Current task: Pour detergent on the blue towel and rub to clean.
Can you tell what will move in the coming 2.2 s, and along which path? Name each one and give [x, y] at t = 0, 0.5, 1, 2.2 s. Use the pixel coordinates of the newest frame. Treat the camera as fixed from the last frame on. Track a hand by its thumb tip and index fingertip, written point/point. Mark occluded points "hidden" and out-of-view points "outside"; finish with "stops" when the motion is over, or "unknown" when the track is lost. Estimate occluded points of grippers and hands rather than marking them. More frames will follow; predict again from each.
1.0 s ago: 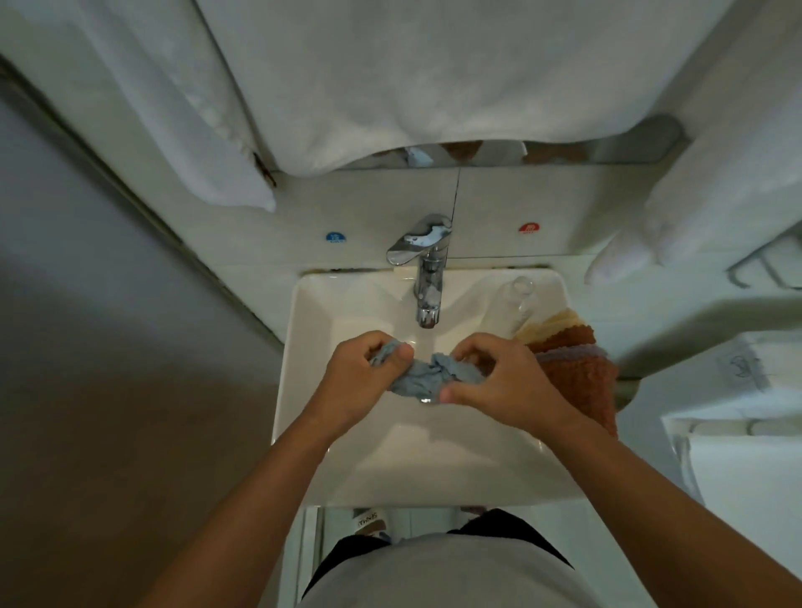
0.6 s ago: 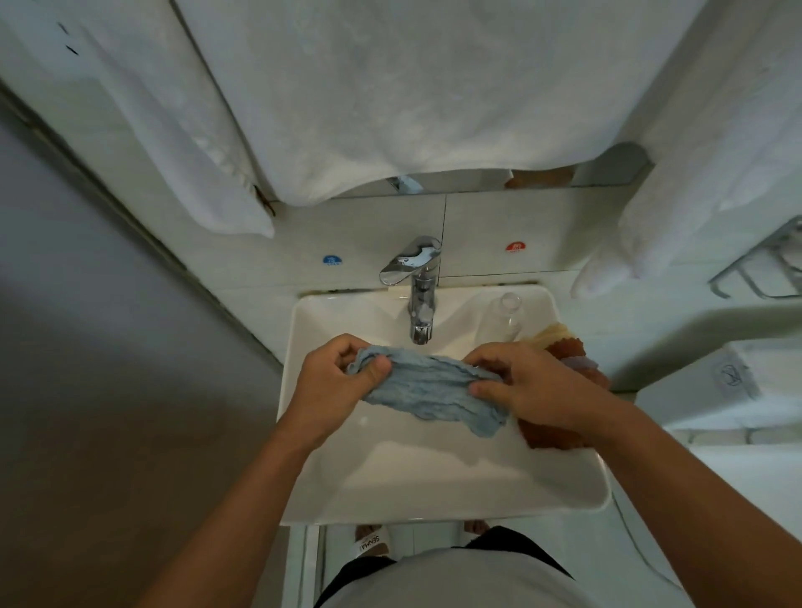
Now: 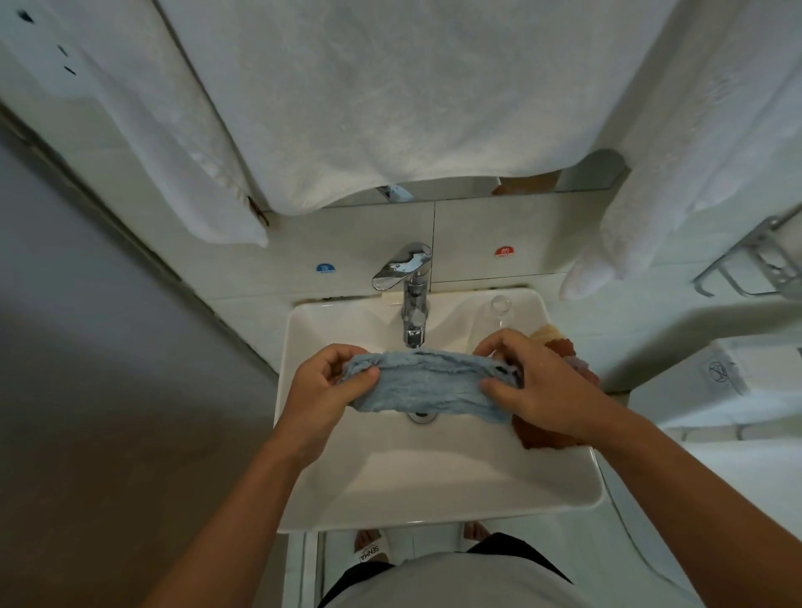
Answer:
blue towel: [430, 384] [430, 376] [468, 375] [564, 425]
left hand: [374, 372]/[371, 361] [357, 342]/[337, 336] [402, 387]/[403, 371] [526, 446]/[526, 411]
right hand: [482, 377]/[479, 360] [503, 325]/[497, 326] [534, 355]/[522, 359] [618, 437]/[606, 403]

